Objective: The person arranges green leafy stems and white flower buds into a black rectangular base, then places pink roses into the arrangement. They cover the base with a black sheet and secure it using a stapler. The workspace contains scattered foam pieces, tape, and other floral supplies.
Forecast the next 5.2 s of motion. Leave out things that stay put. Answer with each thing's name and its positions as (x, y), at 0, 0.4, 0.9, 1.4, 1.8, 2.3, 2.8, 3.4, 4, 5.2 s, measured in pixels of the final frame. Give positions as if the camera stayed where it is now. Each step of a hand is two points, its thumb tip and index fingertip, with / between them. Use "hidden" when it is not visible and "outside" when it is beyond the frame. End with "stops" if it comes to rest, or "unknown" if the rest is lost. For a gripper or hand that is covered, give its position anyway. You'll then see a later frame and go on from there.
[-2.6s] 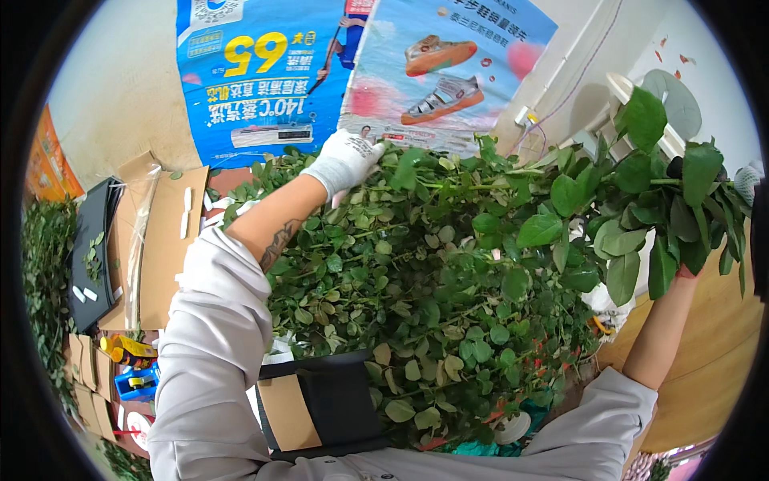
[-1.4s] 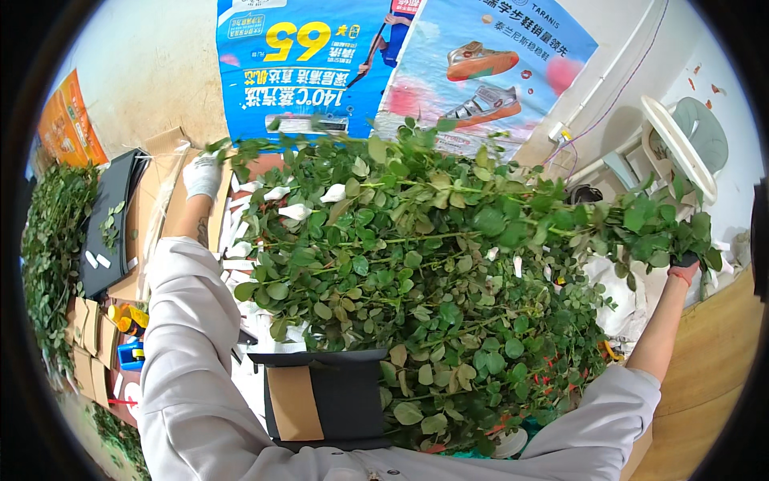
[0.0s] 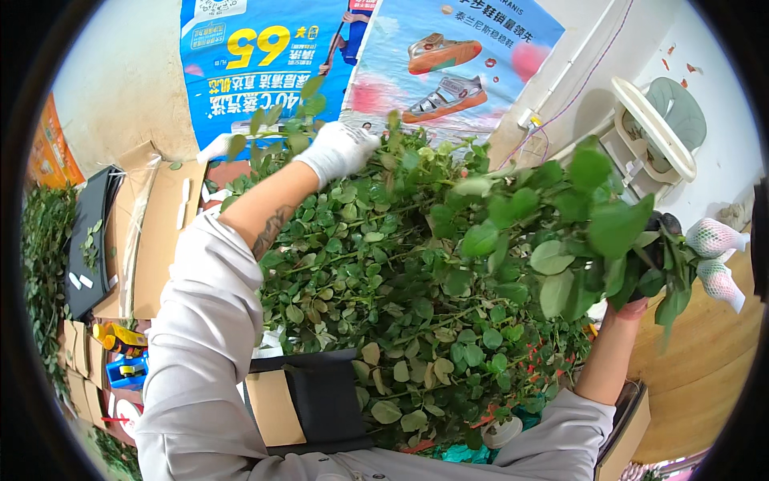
bunch of four leafy pink roses: (565, 234) (569, 208) (584, 191) (575, 158) (592, 153) (603, 188) (617, 181) (639, 149) (692, 157) (325, 127)
left hand: (367, 152)/(364, 148) (326, 152)/(332, 140) (300, 158)/(296, 152) (330, 244)/(313, 210) (332, 257)/(322, 235) (323, 262)/(319, 249) (323, 269)/(323, 251) (322, 266)/(315, 257) (293, 195)/(296, 165) outside
right hand: (675, 258)/(670, 224) (649, 235)/(645, 210) (676, 196)/(669, 177) (662, 157)/(664, 141) (667, 138)/(673, 124) (678, 186)/(680, 175) (695, 183)/(700, 171) (717, 148)/(726, 134) unknown

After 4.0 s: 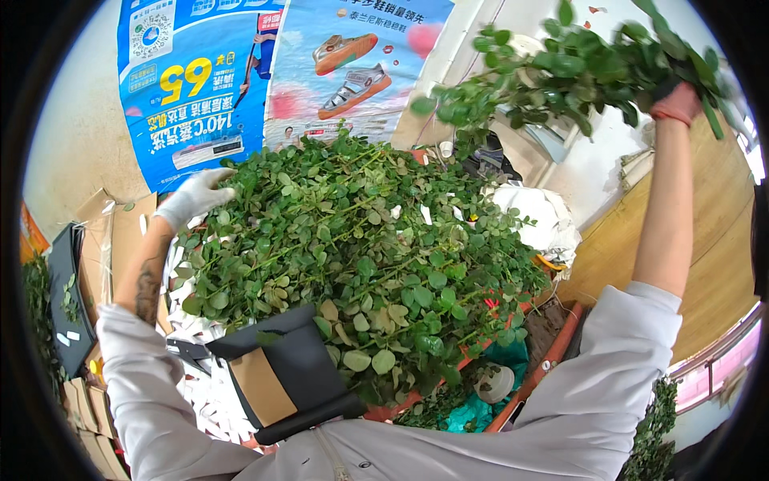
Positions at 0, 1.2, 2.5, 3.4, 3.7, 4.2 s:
bunch of four leafy pink roses: (583, 78) (249, 122) (329, 359) (325, 360) (340, 378) (332, 349)
left hand: (235, 194)/(232, 171) (228, 36)/outside (247, 411)/(239, 390) (269, 418)/(256, 392) (287, 438)/(276, 411) (275, 423)/(272, 400)
right hand: (663, 63)/(680, 53) (269, 84)/(261, 65) (352, 340)/(297, 310) (346, 402)/(320, 376) (289, 380)/(273, 359) (294, 385)/(284, 376)

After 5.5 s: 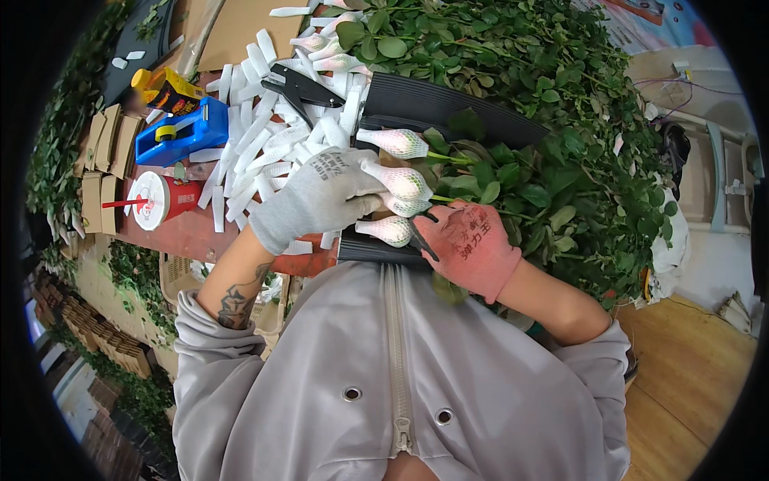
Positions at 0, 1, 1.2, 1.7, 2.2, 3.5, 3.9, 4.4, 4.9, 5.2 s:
bunch of four leafy pink roses: (505, 198) (502, 200) (496, 199) (510, 195) (510, 190) (502, 216) (506, 212) (522, 201) (517, 205) (509, 201)
white foam net bud sleeve: (404, 204) (395, 204) (395, 204) (395, 204) (395, 204) (309, 152) hidden hidden hidden hidden
left hand: (372, 203)/(381, 188) (374, 237)/(364, 221) (359, 232)/(351, 221) (386, 281)/(401, 243) (385, 264)/(400, 247) (273, 162)/(275, 144) (402, 260)/(405, 212) (407, 263)/(406, 223) (387, 243)/(399, 215) (381, 189)/(390, 164)
right hand: (427, 247)/(428, 229) (424, 251)/(424, 224) (423, 247)/(421, 224) (422, 246)/(420, 225) (437, 224)/(440, 210) (422, 234)/(419, 204) (472, 223)/(482, 192) (442, 193)/(431, 164) (439, 204)/(433, 175) (438, 195)/(429, 174)

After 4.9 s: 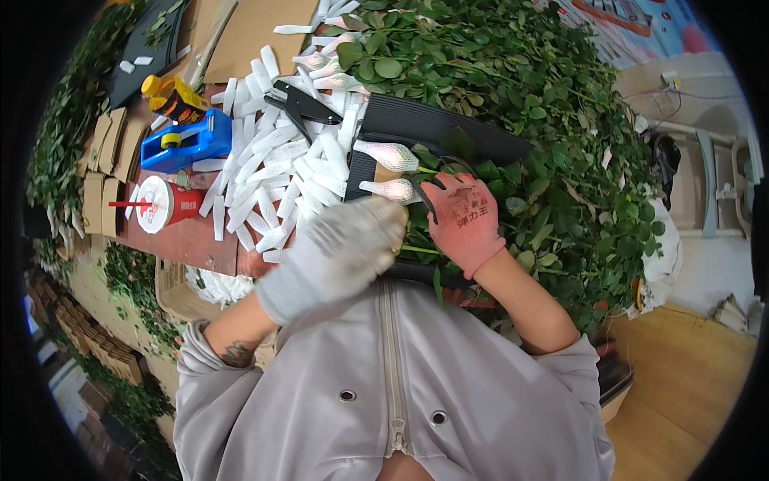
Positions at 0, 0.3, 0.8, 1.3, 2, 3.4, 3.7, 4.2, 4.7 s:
bunch of four leafy pink roses: (505, 216) (497, 214) (492, 225) (494, 228) (498, 223) (482, 232) (499, 239) (490, 230) (490, 230)
left hand: (381, 252)/(393, 226) (376, 200)/(386, 178) (290, 165)/(304, 123) (398, 256)/(400, 207) (396, 253)/(400, 210) (330, 194)/(340, 155) (412, 242)/(409, 180) (416, 247)/(411, 190) (415, 245)/(411, 187)
right hand: (431, 217)/(426, 189) (430, 208)/(422, 188) (428, 212)/(416, 188) (427, 191)/(422, 161) (430, 195)/(429, 163) (426, 192)/(415, 169) (430, 203)/(423, 175) (445, 37)/(443, 36) (458, 33)/(455, 27)

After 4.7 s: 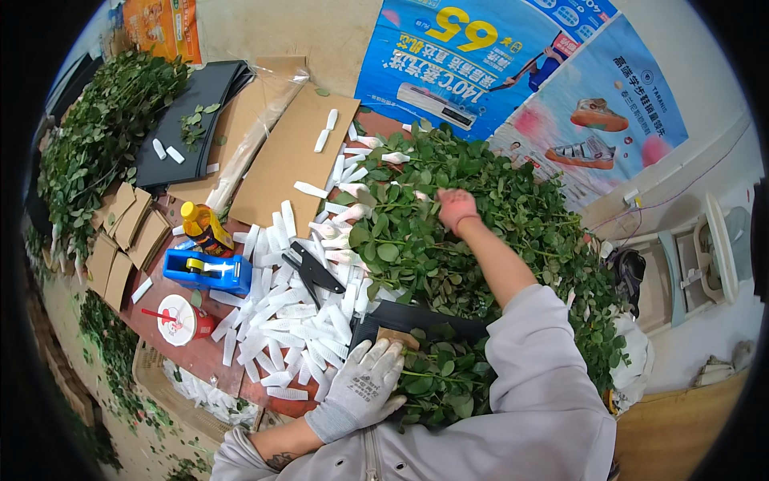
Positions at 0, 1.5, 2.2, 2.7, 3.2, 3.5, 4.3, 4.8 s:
single leafy pink rose: (475, 216) (581, 113) (551, 192) (490, 269) (516, 273) (531, 301) (719, 250) (506, 343)
white foam net bud sleeve: (423, 197) hidden (464, 189) (425, 347) hidden hidden hidden hidden
left hand: (402, 400)/(401, 359) (399, 395)/(396, 355) (465, 352)/(429, 200) (430, 354)/(439, 323) (314, 333)/(290, 271) (497, 394)/(532, 338) (388, 391)/(398, 361) (408, 398)/(398, 355)
right hand: (444, 207)/(442, 199) (597, 94)/(595, 86) (557, 243)/(574, 203) (474, 318)/(479, 275) (484, 326)/(492, 299) (495, 340)/(514, 315) unknown

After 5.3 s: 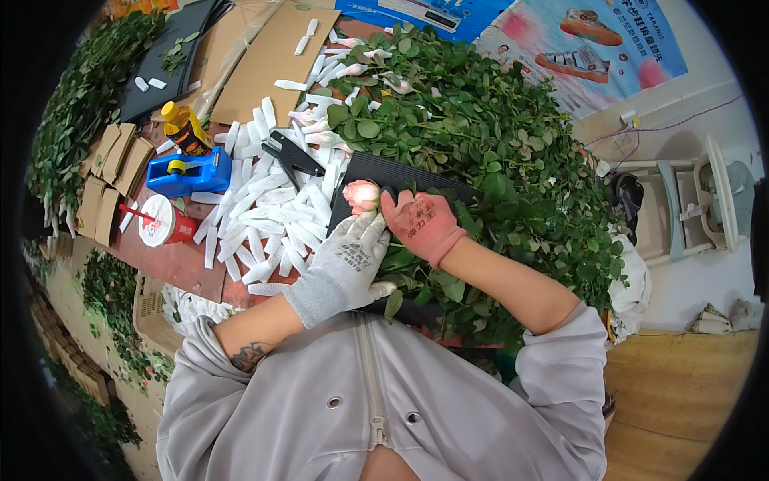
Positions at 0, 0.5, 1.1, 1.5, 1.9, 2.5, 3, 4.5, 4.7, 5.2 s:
bunch of four leafy pink roses: (463, 277) (463, 277) (463, 277) (463, 277) (463, 277) (444, 263) (442, 260) (455, 263) (455, 261) (440, 257)
left hand: (390, 285)/(383, 230) (389, 285)/(384, 232) (384, 271)/(385, 215) (381, 271)/(384, 217) (381, 270)/(381, 217) (357, 234)/(372, 216) (352, 262)/(369, 255) (372, 294)/(369, 248) (373, 292)/(372, 248) (363, 264)/(364, 226)
right hand: (400, 217)/(386, 194) (399, 216)/(393, 201) (509, 213)/(504, 197) (505, 216)/(496, 197) (516, 230)/(512, 223) (448, 275)/(440, 238) (385, 295)/(385, 278) (398, 252)/(402, 234) (396, 242)/(397, 219) (404, 232)/(416, 210)

